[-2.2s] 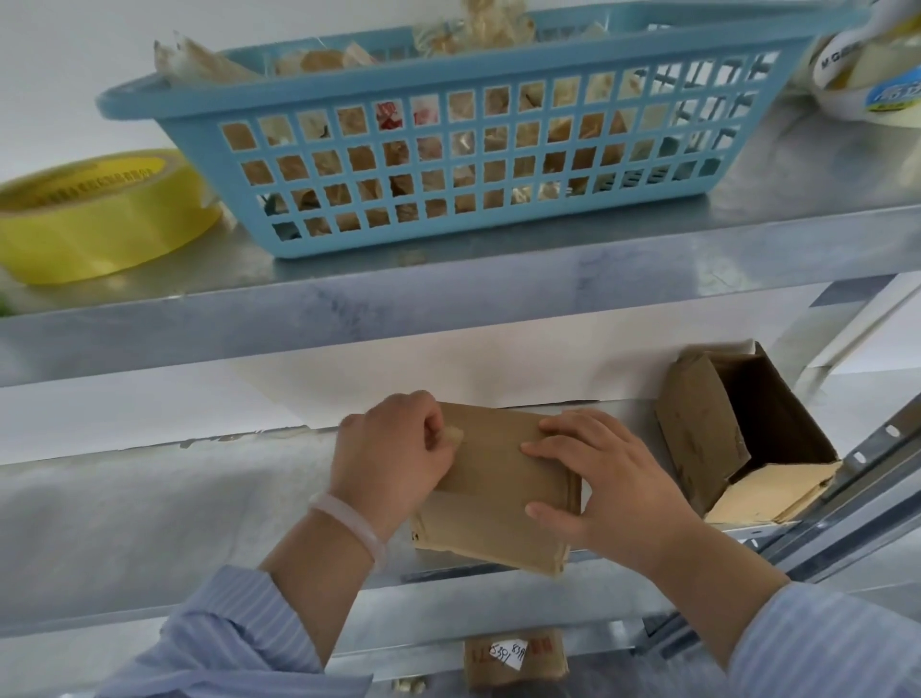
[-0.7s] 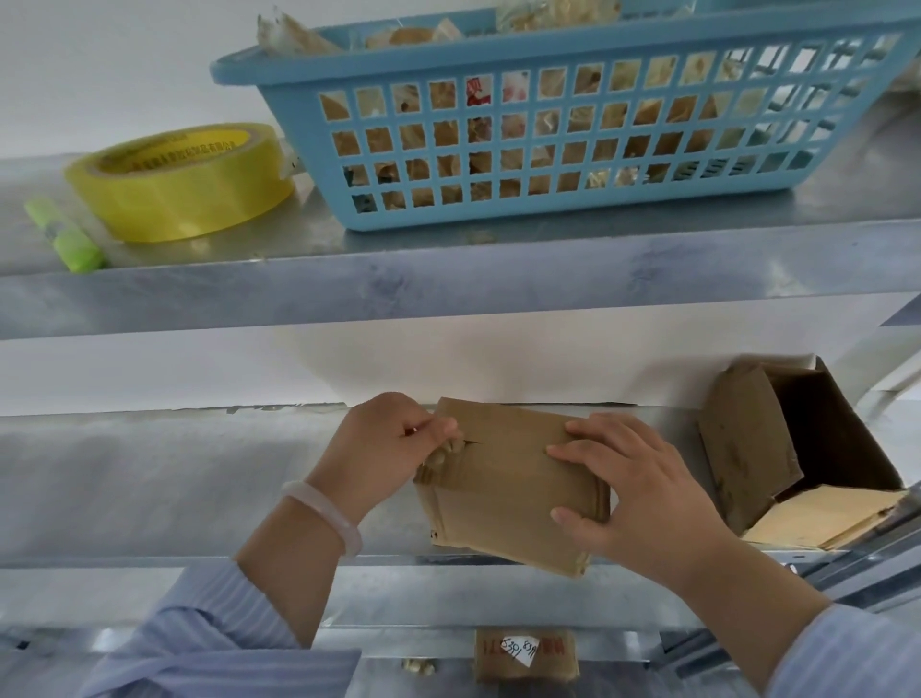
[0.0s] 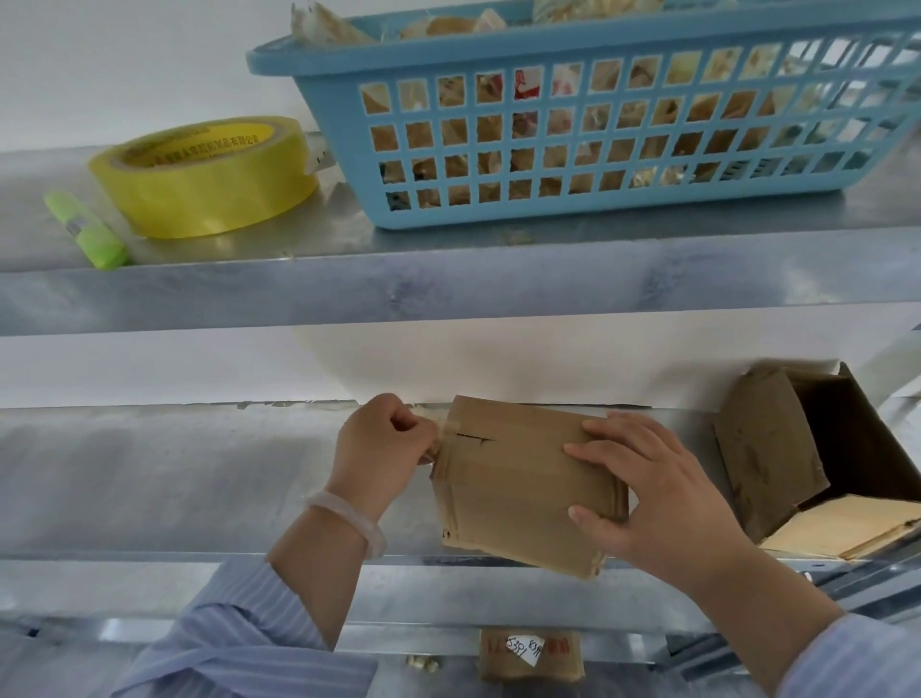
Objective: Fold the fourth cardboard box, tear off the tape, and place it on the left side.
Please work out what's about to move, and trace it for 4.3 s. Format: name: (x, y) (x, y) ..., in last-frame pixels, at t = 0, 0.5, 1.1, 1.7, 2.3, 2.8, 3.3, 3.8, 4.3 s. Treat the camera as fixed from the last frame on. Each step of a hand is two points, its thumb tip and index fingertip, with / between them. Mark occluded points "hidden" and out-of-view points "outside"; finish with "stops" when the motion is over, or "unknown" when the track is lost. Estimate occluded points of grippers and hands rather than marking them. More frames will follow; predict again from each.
crumpled strip of clear yellowish tape: (430, 452) (443, 431) (438, 437) (439, 437) (436, 429) (430, 417) (437, 421) (430, 422) (388, 401)
left hand: (425, 427)/(416, 435) (438, 416)/(449, 421) (462, 415)/(458, 417) (434, 416)/(440, 422) (418, 414)/(424, 417) (421, 385)/(421, 389) (454, 391)/(444, 392) (422, 411)/(420, 405) (392, 398)/(376, 404)
right hand: (569, 518)/(570, 455) (570, 518)/(571, 456) (570, 520)/(572, 456) (568, 520)/(572, 459) (569, 518)/(570, 455) (576, 528)/(574, 468) (578, 529)/(572, 470) stops

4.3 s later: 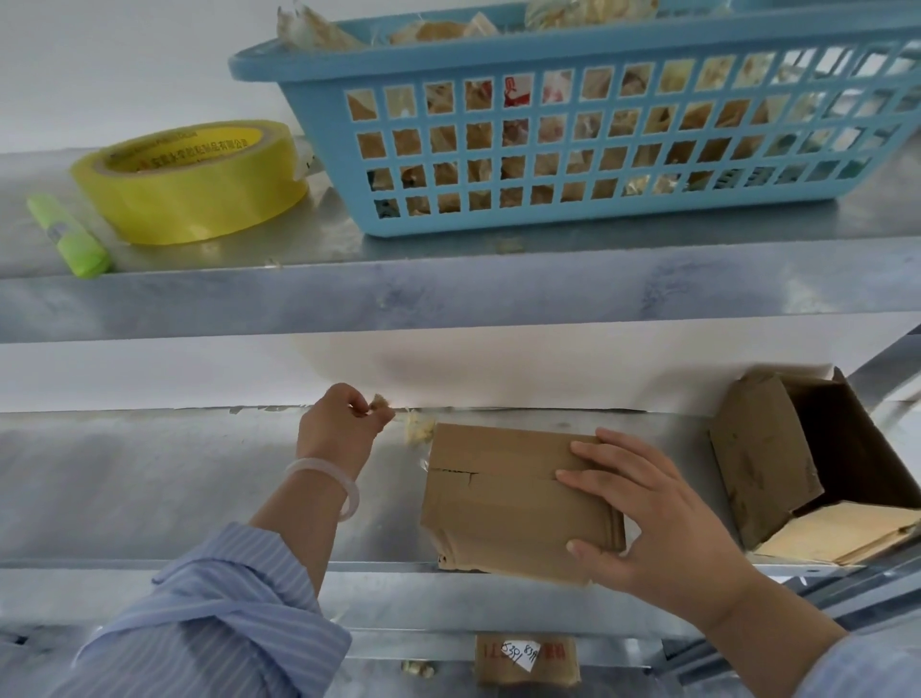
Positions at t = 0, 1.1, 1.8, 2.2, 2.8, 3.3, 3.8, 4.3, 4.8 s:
brown cardboard box with printed shipping label: (521, 501) (556, 498) (578, 495) (594, 484) (607, 518) (593, 523) (596, 514) stops
crumpled strip of clear yellowish tape: (381, 406) (420, 429) stops
left hand: (386, 404)/(369, 410) (501, 507)/(489, 426) (574, 492)/(504, 408) (496, 443)/(512, 384) (573, 597)/(588, 511) (587, 560)/(577, 481) (600, 526)/(576, 464) (598, 519)/(577, 454) (531, 466)/(497, 417)
right hand: (568, 544)/(559, 479) (619, 470)/(598, 481) (612, 498)/(656, 443) (716, 457)/(713, 387) (665, 550)/(689, 496) (625, 543)/(640, 484) (613, 520)/(618, 470) (611, 517)/(623, 459) (612, 517)/(626, 457)

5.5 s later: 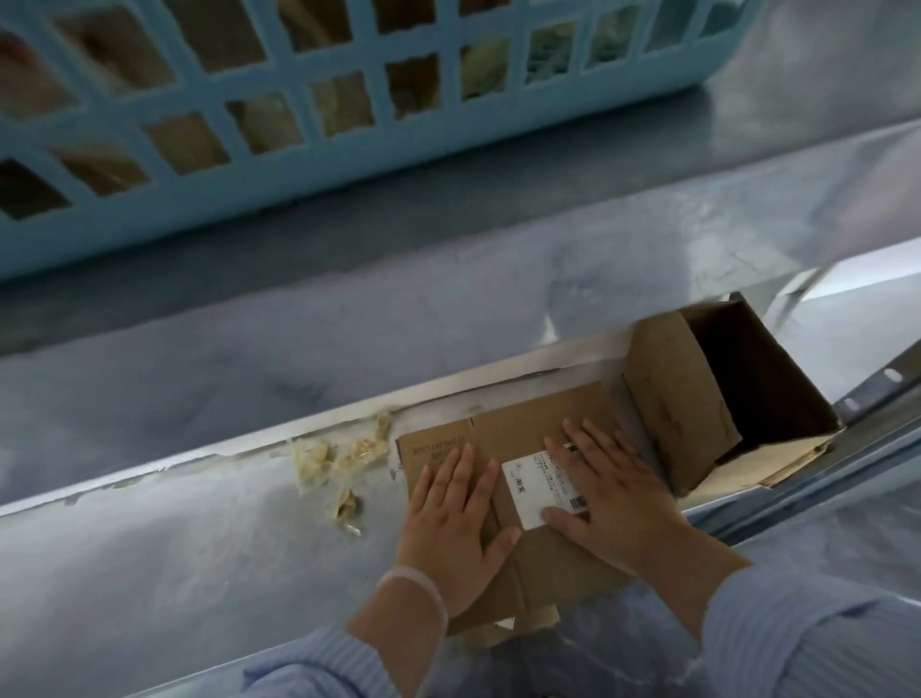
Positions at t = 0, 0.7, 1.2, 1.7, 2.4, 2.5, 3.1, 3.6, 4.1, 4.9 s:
brown cardboard box with printed shipping label: (518, 504) (525, 508) (527, 530) (536, 548) outside outside hidden outside outside outside
left hand: (520, 527)/(493, 454) (511, 553)/(493, 502) (511, 575)/(496, 494) (472, 573)/(445, 514) outside/(161, 662) outside outside outside outside outside
right hand: (544, 507)/(550, 427) (560, 512)/(566, 446) (558, 537)/(563, 456) (606, 533)/(634, 480) outside/(462, 607) outside/(307, 675) outside outside outside outside

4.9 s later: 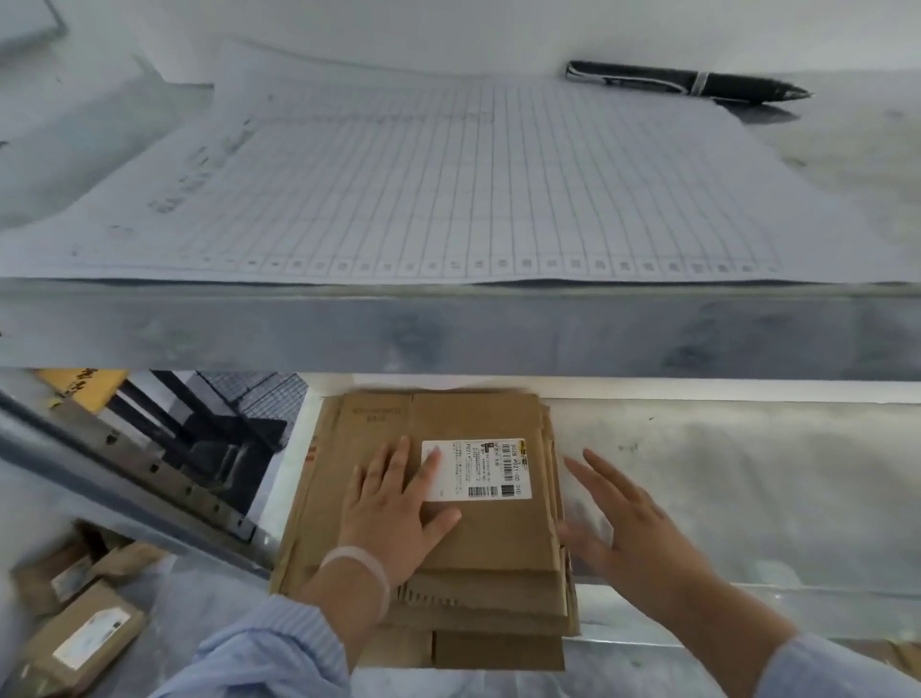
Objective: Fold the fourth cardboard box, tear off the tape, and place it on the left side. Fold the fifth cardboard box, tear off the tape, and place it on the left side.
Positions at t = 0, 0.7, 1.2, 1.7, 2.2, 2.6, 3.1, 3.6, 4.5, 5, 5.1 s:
brown cardboard box with printed shipping label: (439, 482) (466, 505) (674, 630) hidden hidden hidden hidden hidden hidden hidden hidden
left hand: (454, 506)/(434, 442) (491, 508)/(464, 448) outside outside outside outside outside outside outside outside outside
right hand: (556, 518)/(565, 449) (707, 571)/(699, 475) outside outside outside outside outside outside outside outside outside

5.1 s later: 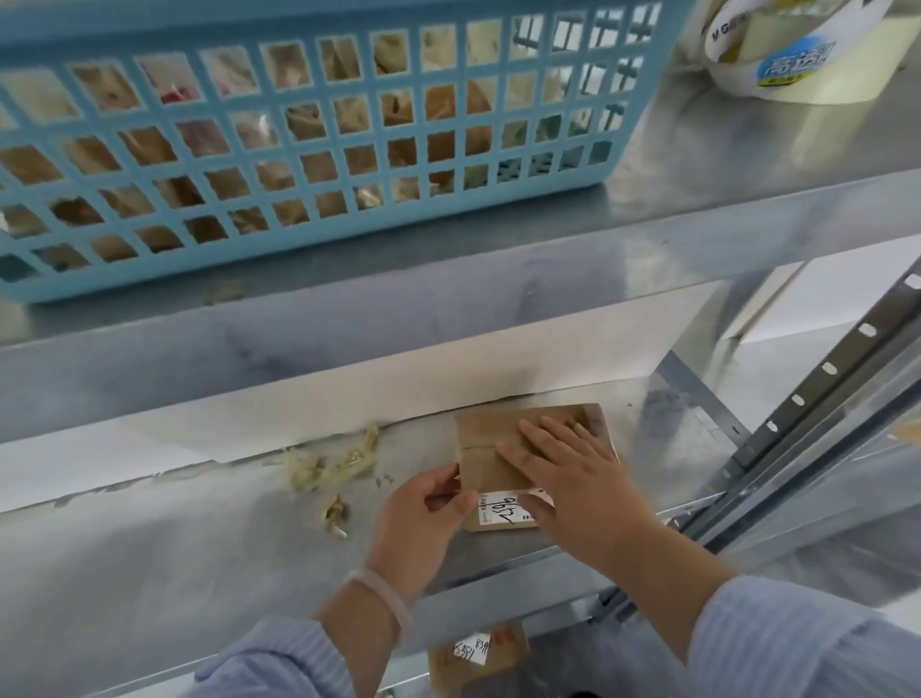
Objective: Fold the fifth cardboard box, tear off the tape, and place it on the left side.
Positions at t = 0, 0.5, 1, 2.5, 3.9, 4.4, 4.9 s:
small cardboard box with handwritten number on label: (530, 466) (537, 468) (538, 469) (537, 467) (521, 501) stops
left hand: (476, 497)/(480, 475) (463, 496)/(460, 503) (459, 487)/(459, 505) (466, 468)/(475, 463) (450, 455)/(449, 465) stops
right hand: (517, 491)/(497, 438) (524, 489)/(509, 449) (525, 490)/(510, 450) (512, 478)/(504, 452) (508, 471)/(493, 447) stops

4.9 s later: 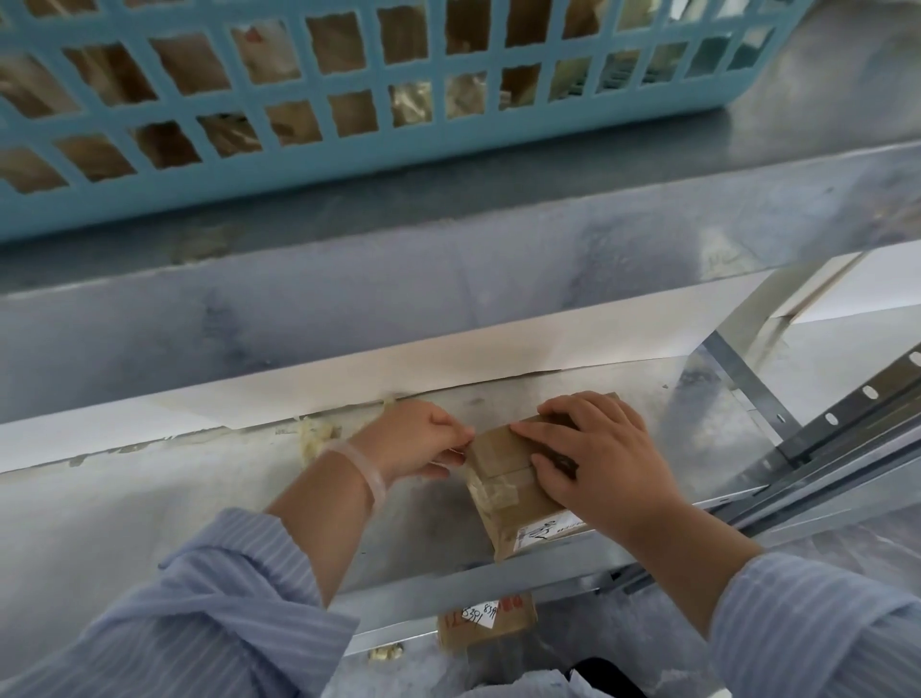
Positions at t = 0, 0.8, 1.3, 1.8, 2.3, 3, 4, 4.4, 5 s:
left hand: (472, 429)/(471, 440) (473, 443)/(471, 456) (462, 422)/(466, 436) (470, 413)/(471, 432) (484, 438)/(460, 441) (465, 412)/(472, 427) (467, 407)/(463, 414) (477, 425)/(481, 434) (490, 424)/(473, 413)
right hand: (538, 452)/(522, 427) (538, 450)/(530, 412) stops

